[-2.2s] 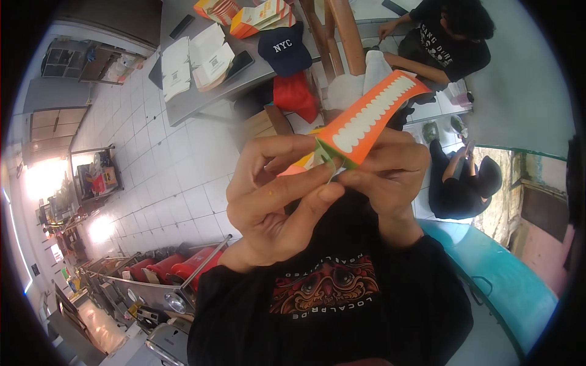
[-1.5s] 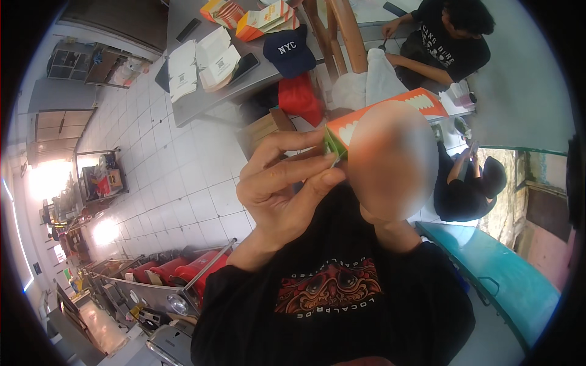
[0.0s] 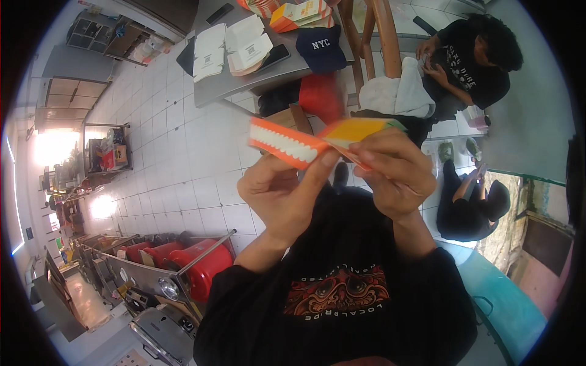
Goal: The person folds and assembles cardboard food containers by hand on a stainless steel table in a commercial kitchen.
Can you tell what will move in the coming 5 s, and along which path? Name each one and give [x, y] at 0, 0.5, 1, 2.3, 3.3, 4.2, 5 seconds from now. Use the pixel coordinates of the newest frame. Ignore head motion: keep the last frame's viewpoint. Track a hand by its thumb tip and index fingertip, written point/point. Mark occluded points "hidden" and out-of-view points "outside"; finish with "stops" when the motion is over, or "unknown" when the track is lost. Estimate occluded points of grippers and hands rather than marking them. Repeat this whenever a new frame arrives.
printed cardboard food box: [325, 142] [316, 139] [340, 136] [346, 125] [373, 132] [405, 104] [441, 83]
left hand: [329, 161]/[322, 150] [342, 163]/[335, 136] [372, 172]/[351, 134] [315, 122]/[276, 69] [305, 142]/[323, 119] [329, 112]/[335, 92] [334, 105]/[350, 80]
right hand: [355, 169]/[357, 156] [371, 170]/[376, 146] [383, 165]/[385, 149] [368, 103]/[378, 85] [463, 127]/[446, 114] [349, 105]/[377, 89] [372, 101]/[385, 66]

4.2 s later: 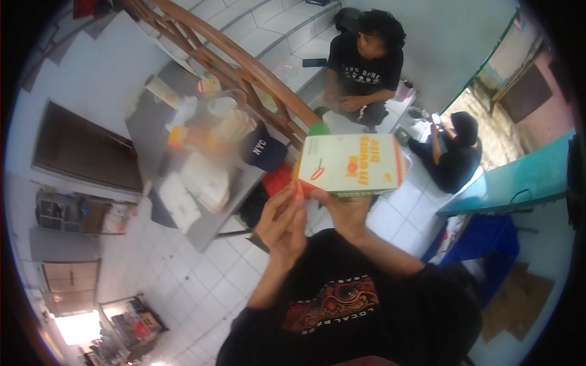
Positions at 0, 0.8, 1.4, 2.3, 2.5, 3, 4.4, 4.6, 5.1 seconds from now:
printed cardboard food box: [346, 165] [356, 156] [369, 172] [330, 155] [299, 179] [290, 214] [303, 219] [305, 218] [313, 219]
left hand: [308, 208]/[303, 193] [315, 214]/[312, 195] [325, 197]/[321, 188] [312, 225]/[307, 217] [256, 226]/[251, 216] [278, 241]/[268, 237] [305, 230]/[300, 223] [308, 227]/[301, 219] [320, 230]/[310, 221]
right hand: [316, 194]/[324, 170] [330, 195]/[322, 167] [326, 187]/[321, 163] [326, 166]/[318, 158] [321, 174]/[308, 173] [319, 233]/[320, 224] [330, 222]/[327, 216] [329, 219]/[323, 214] [338, 220]/[336, 213]

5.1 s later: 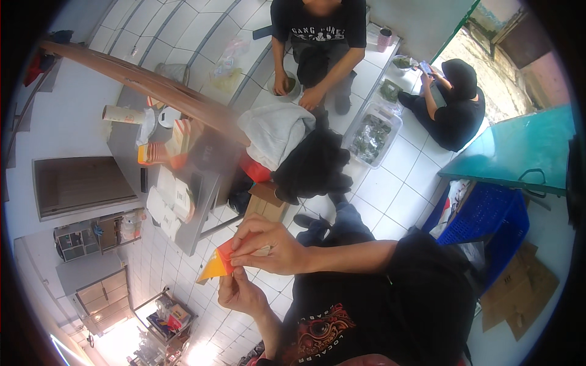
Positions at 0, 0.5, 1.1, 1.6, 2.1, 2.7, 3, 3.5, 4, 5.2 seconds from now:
printed cardboard food box: [220, 262] [219, 263] [211, 247] [217, 246] [238, 240] [239, 224] [244, 224] [260, 213] [254, 212] [254, 253]
left hand: [236, 265]/[228, 256] [237, 270]/[228, 257] [223, 265]/[219, 249] [225, 268]/[224, 247] [240, 252]/[243, 244] [228, 244]/[221, 233] [236, 244]/[235, 231] [250, 249]/[241, 236] [249, 256]/[242, 235] [254, 298]/[246, 282]
right hand: [240, 265]/[236, 258] [240, 273]/[238, 266] [236, 265]/[231, 259] [234, 263]/[225, 256] [251, 253]/[252, 241] [249, 237]/[252, 235] [256, 229]/[254, 229] [257, 241]/[253, 233] [254, 248]/[248, 239] [273, 284]/[262, 264]

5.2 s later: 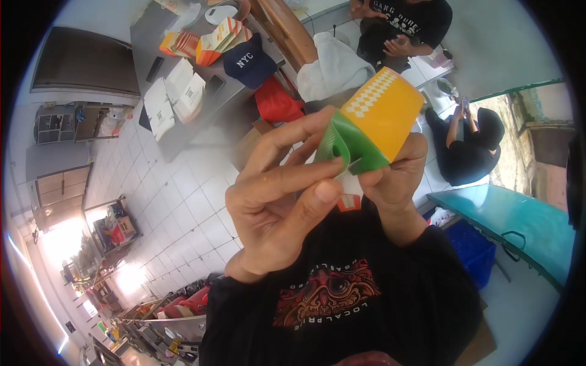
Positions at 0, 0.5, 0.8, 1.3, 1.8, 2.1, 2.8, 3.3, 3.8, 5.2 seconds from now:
printed cardboard food box: [368, 128] [355, 114] [361, 108] [346, 102] [307, 75] [259, 97] [232, 134] [233, 162] [227, 148] [257, 89]
left hand: [333, 194]/[339, 163] [332, 162]/[328, 141] [340, 154]/[337, 134] [339, 144]/[337, 132] [339, 181]/[323, 147] [251, 150]/[263, 110] [248, 148]/[253, 133] [271, 146]/[250, 120] [273, 135]/[250, 105] [277, 90]/[282, 75]
right hand: [357, 185]/[353, 152] [335, 155]/[343, 132] [340, 151]/[346, 129] [343, 151]/[344, 123] [367, 88]/[358, 93] [367, 88]/[356, 94] [293, 152]/[282, 141] [308, 130]/[309, 119] [297, 117]/[303, 108] [295, 102]/[299, 84]

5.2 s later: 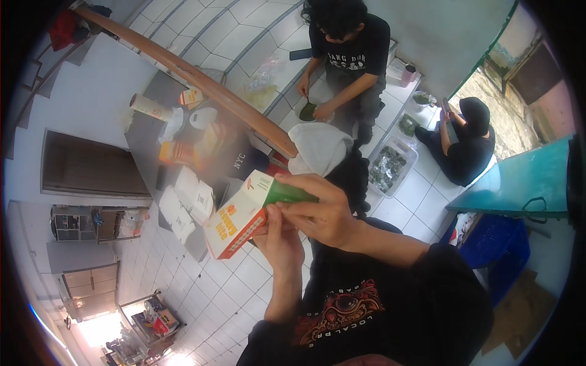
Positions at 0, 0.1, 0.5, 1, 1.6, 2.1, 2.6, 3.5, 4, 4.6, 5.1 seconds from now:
printed cardboard food box: [256, 209] [254, 208] [292, 220] [299, 249] [236, 244] [182, 182] [212, 149] stops
printed cardboard food box: [194, 193] [194, 193] [194, 193] [194, 193] [194, 193] [194, 193] [194, 193] [194, 191] [194, 191] [169, 209] [207, 212]
left hand: [271, 211]/[271, 195] [276, 211]/[274, 198] [258, 239]/[257, 237] [295, 247]/[301, 240] [240, 271]/[259, 226] [207, 198]/[196, 179] [215, 165]/[214, 145] [223, 205]/[217, 197] [210, 198]/[210, 198] [168, 210]/[166, 207] [233, 270]/[215, 262]
right hand: [287, 217]/[285, 205] [290, 220]/[293, 207] [327, 217]/[327, 195] [302, 215]/[301, 214] [252, 168]/[257, 175] [192, 143]/[197, 146] [229, 131]/[225, 124] [272, 216]/[275, 214] [279, 221]/[284, 215] [263, 228]/[267, 220] [227, 222]/[221, 220]

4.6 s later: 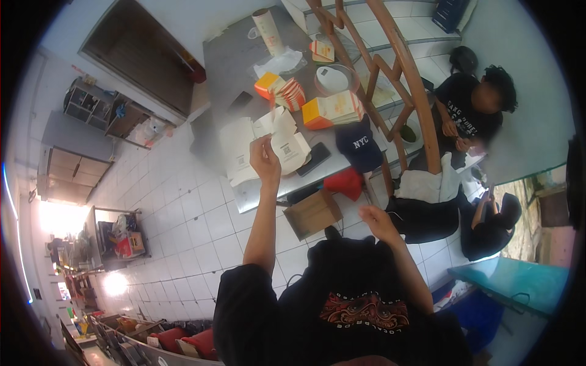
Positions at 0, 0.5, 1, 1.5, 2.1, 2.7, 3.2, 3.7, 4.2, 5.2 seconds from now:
printed cardboard food box: [256, 142] [327, 172] [378, 158] [477, 207] [468, 244] [476, 253] [465, 250] [436, 239] [397, 236] [363, 275]
left hand: [268, 143]/[268, 139] [352, 249]/[352, 236] [352, 225]/[376, 205] [450, 249]/[471, 239] [460, 280]/[469, 270] [440, 293]/[446, 280] [422, 296]/[424, 287] [404, 272]/[409, 272] [374, 283]/[365, 261] [372, 287]/[369, 280]
right hand: [362, 215]/[362, 209] [357, 196]/[349, 190] [420, 269]/[428, 242] [482, 237]/[484, 230] [460, 275]/[478, 253] [436, 271]/[445, 243] [437, 262]/[443, 234] [407, 280]/[416, 256] [430, 243]/[429, 237] [395, 262]/[393, 253]

